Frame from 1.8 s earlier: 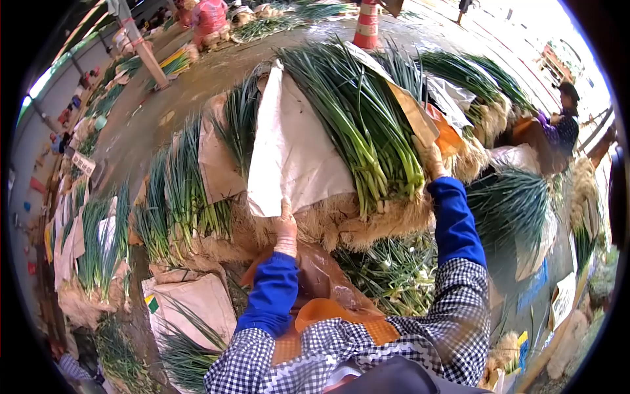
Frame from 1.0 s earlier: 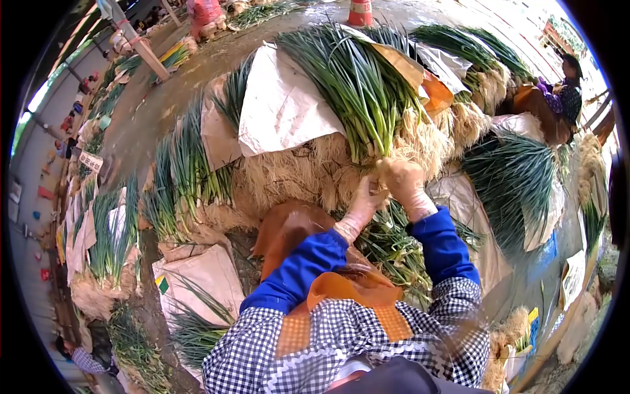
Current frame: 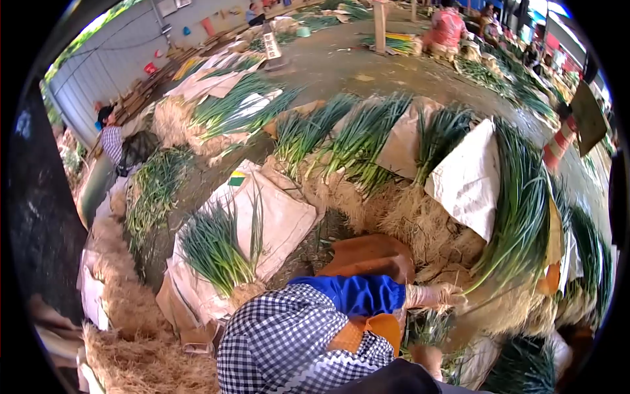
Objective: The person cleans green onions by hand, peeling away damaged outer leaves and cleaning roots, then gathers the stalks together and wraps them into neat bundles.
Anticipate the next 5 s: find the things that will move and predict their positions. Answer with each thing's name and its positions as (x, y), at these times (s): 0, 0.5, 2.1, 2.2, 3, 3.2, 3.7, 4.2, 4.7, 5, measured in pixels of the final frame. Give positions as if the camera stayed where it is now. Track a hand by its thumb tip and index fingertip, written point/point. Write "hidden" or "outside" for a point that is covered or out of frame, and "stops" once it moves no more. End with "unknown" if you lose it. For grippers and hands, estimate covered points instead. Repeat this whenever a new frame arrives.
bunch of green onions: (497, 254) (483, 227) (468, 234) (465, 238) (470, 240) (466, 242) (462, 247) (454, 242) stops
left hand: (464, 297)/(464, 302) (454, 279)/(459, 279) (458, 286)/(464, 279) (454, 281)/(461, 282) (450, 300)/(456, 291) (448, 288)/(453, 280) (448, 302)/(449, 296) (437, 288)/(440, 283) stops
right hand: (421, 338)/(427, 343) (488, 278)/(491, 285) (496, 274)/(494, 272) (457, 288)/(458, 287) (456, 290)/(460, 296) (473, 304)/(469, 312) (445, 314)/(442, 319) (443, 293)/(447, 288) (448, 290)/(458, 280) (428, 315)/(432, 314)

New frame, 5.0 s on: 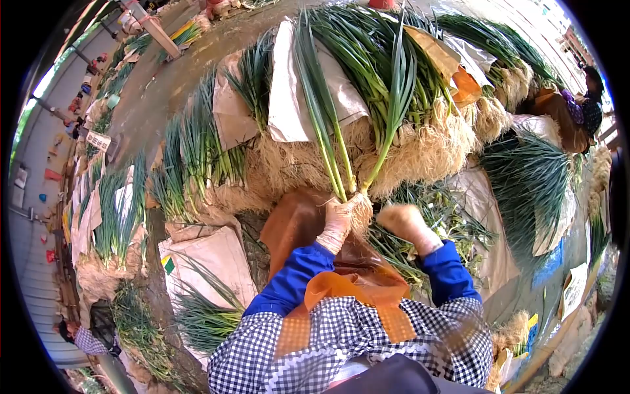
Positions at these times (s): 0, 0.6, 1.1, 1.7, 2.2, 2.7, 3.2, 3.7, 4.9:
bunch of green onions: (335, 146) (331, 133) (342, 142) (336, 140) (345, 139) (336, 117) (331, 147) (346, 150) (333, 147)
left hand: (361, 196)/(360, 191) (352, 188)/(357, 176) (367, 200)/(365, 184) (360, 198)/(356, 185) (363, 205)/(359, 187) (361, 173)/(375, 164) (377, 209)/(382, 197) (374, 211)/(377, 204) (360, 207)/(360, 198)
right hand: (379, 221)/(382, 217) (382, 231)/(388, 230) (383, 181)/(390, 183) (384, 253)/(390, 244) (349, 180)/(362, 187) (415, 129)/(415, 128) (373, 180)/(389, 178) (396, 175)/(392, 175) (368, 176)/(383, 175)

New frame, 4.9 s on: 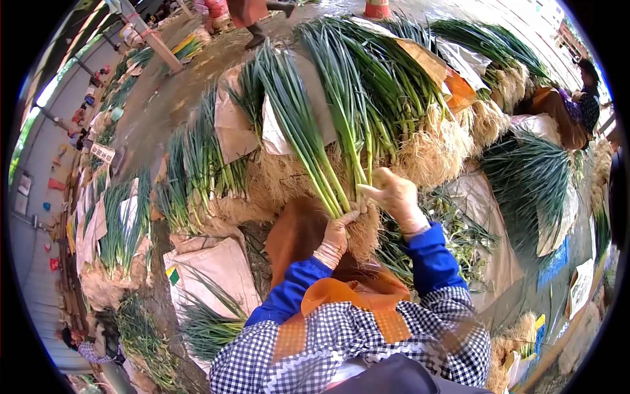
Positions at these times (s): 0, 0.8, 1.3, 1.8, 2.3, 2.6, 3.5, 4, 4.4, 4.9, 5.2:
left hand: (358, 214)/(357, 206) (352, 208)/(353, 200) (357, 209)/(353, 198) (359, 212)/(357, 201) (342, 206)/(336, 192) (352, 210)/(344, 191) (346, 209)/(349, 199) (336, 201)/(339, 194) (345, 203)/(349, 198) (349, 209)/(354, 208) (341, 206)/(347, 200)
right hand: (364, 185)/(379, 182) (381, 225)/(384, 232) (361, 172)/(365, 168) (361, 181)/(366, 166) (390, 257)/(391, 255) (361, 202)/(373, 193) (355, 212)/(361, 208) (381, 256)/(399, 258) (364, 189)/(365, 190) (360, 188)/(355, 177) (387, 175)/(386, 174)

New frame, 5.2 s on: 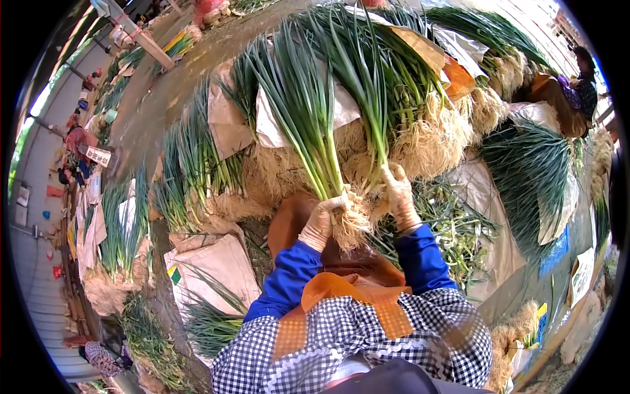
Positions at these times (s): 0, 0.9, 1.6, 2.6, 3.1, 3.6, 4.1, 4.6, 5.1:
bunch of green onions: (317, 148) (316, 149) (318, 151) (320, 159) (304, 150) (312, 157) (320, 164) (322, 162) (327, 166)
left hand: (339, 200)/(345, 193) (347, 206)/(361, 196) (346, 206)/(352, 198) (346, 211)/(354, 204) (322, 204)/(338, 186) (334, 209)/(348, 185) (341, 215)/(346, 210) (347, 218)/(357, 205) (344, 220)/(353, 211)
right hand: (386, 166)/(385, 164) (347, 129)/(354, 119) (410, 246)/(415, 243) (388, 212)/(392, 202) (390, 241)/(396, 235) (370, 151)/(377, 153) (361, 184)/(366, 177) (384, 173)/(378, 174) (395, 176)/(382, 181)

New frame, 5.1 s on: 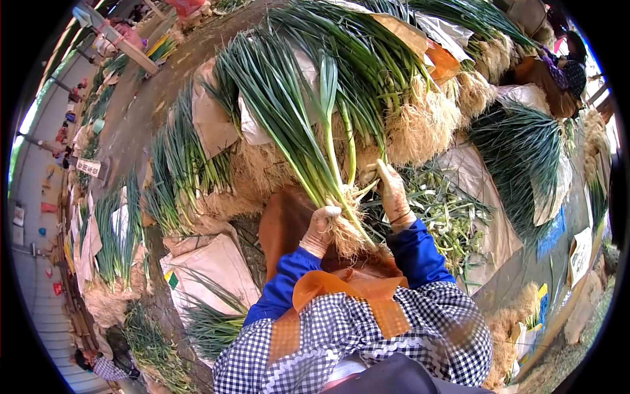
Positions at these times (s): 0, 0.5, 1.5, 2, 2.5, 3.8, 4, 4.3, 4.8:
bunch of green onions: (313, 158) (303, 159) (309, 154) (302, 151) (302, 154) (316, 153) stops
left hand: (334, 211)/(343, 202) (326, 218)/(338, 194) (329, 214)/(343, 200) (325, 213)/(333, 194) (330, 209)/(335, 188) (346, 208)/(351, 201) (340, 208)/(351, 189) (335, 210)/(346, 181) (338, 204)/(344, 193)
right hand: (383, 163)/(370, 169) (416, 209)/(420, 209) (355, 186)/(356, 186) (370, 120)/(385, 120) (366, 129)/(380, 126) (365, 136)/(369, 143) (374, 171)/(380, 181) (362, 135)/(371, 136) (356, 165)/(367, 176)

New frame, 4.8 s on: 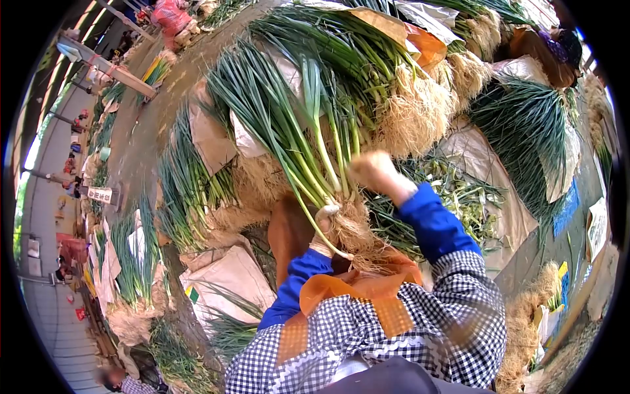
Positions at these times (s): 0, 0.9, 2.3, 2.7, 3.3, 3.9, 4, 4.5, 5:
bunch of green onions: (305, 158) (298, 152) (307, 157) (311, 159) (316, 158) (319, 160) (321, 158) (319, 161) (316, 163)
left hand: (337, 206)/(342, 194) (307, 212)/(316, 193) (307, 202)/(307, 192) (303, 200)/(307, 191) (321, 204)/(330, 192) (336, 211)/(343, 193) (339, 212)/(344, 193) stops
right hand: (350, 165)/(363, 175) (347, 141)/(354, 136) (368, 158)/(361, 155) (356, 211)/(356, 195) (361, 200)/(356, 183) (403, 217)/(405, 215) (381, 195)/(381, 192) (364, 161)/(343, 165) (349, 203)/(338, 203)

